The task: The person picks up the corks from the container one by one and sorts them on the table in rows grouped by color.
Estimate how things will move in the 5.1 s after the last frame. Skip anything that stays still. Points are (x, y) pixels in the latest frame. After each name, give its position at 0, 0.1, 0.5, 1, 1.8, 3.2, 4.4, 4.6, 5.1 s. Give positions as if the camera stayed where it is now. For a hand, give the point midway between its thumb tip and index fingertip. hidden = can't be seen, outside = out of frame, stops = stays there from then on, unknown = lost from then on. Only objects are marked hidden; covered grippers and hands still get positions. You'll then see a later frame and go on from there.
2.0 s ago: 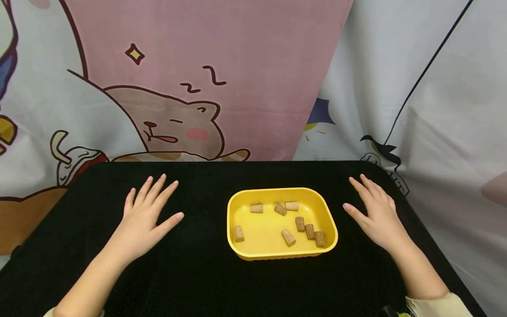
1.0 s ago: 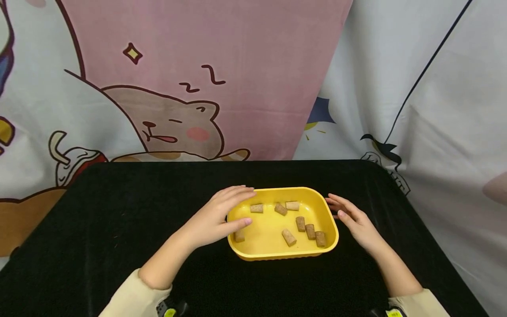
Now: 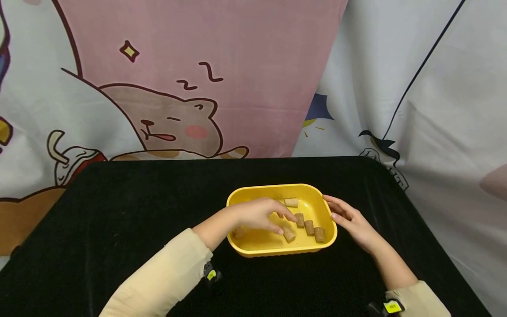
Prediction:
light tan cork: (288, 234) (288, 234) (288, 234) (288, 234) (289, 223) (249, 194) (206, 198) (204, 200) (203, 205)
left hand: (295, 228) (294, 230) (295, 236) (296, 238) (298, 224) (259, 196) (213, 199) (211, 200) (210, 206)

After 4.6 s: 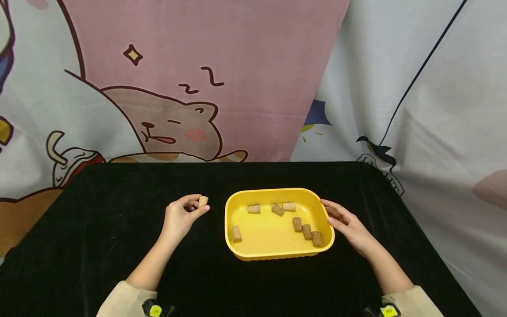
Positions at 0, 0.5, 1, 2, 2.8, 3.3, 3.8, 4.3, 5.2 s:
left hand: (210, 203) (209, 208) (210, 211) (209, 200) (240, 212) (250, 227) (246, 232) (243, 236) (242, 240)

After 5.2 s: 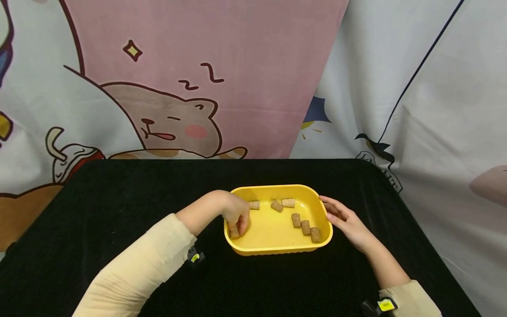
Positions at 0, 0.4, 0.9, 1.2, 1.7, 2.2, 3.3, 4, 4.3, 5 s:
light tan cork: (234, 231) (234, 231) (242, 226) (249, 224) (257, 214) (250, 202) (196, 191) (187, 201) (187, 204) (187, 207)
left hand: (242, 236) (243, 235) (252, 231) (260, 226) (267, 214) (258, 200) (201, 188) (193, 197) (192, 201) (191, 204)

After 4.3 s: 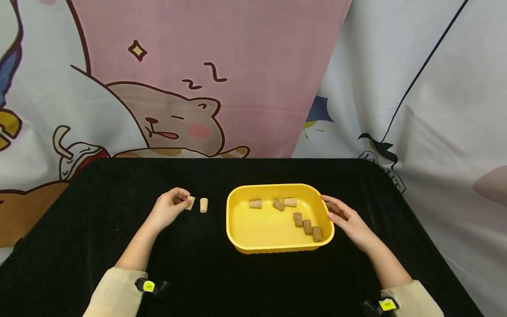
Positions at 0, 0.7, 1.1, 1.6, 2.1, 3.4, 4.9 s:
left hand: (194, 199) (193, 202) (193, 199) (197, 187) (232, 197) (268, 203) (269, 210)

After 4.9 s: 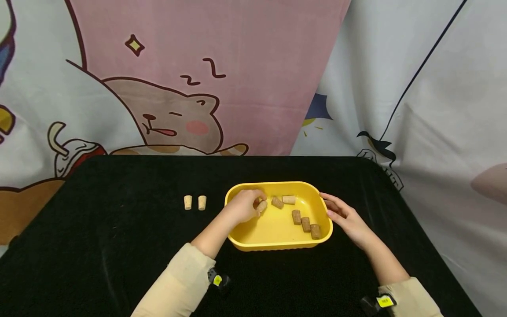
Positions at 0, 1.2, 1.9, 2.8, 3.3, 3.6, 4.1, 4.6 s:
light tan cork: (261, 207) (261, 194) (224, 189) (180, 192) (175, 201) stops
left hand: (268, 208) (267, 197) (230, 192) (184, 193) (180, 201) (180, 204) (181, 205) (182, 187)

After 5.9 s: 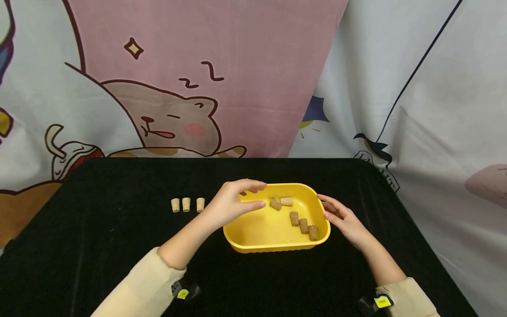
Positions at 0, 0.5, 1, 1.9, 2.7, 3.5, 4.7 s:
light tan cork: (286, 202) (286, 202) (286, 202) (286, 202) (288, 203) (292, 202) (269, 182)
left hand: (271, 195) (287, 197) (294, 200) (294, 204) (293, 204) (296, 203) (273, 187)

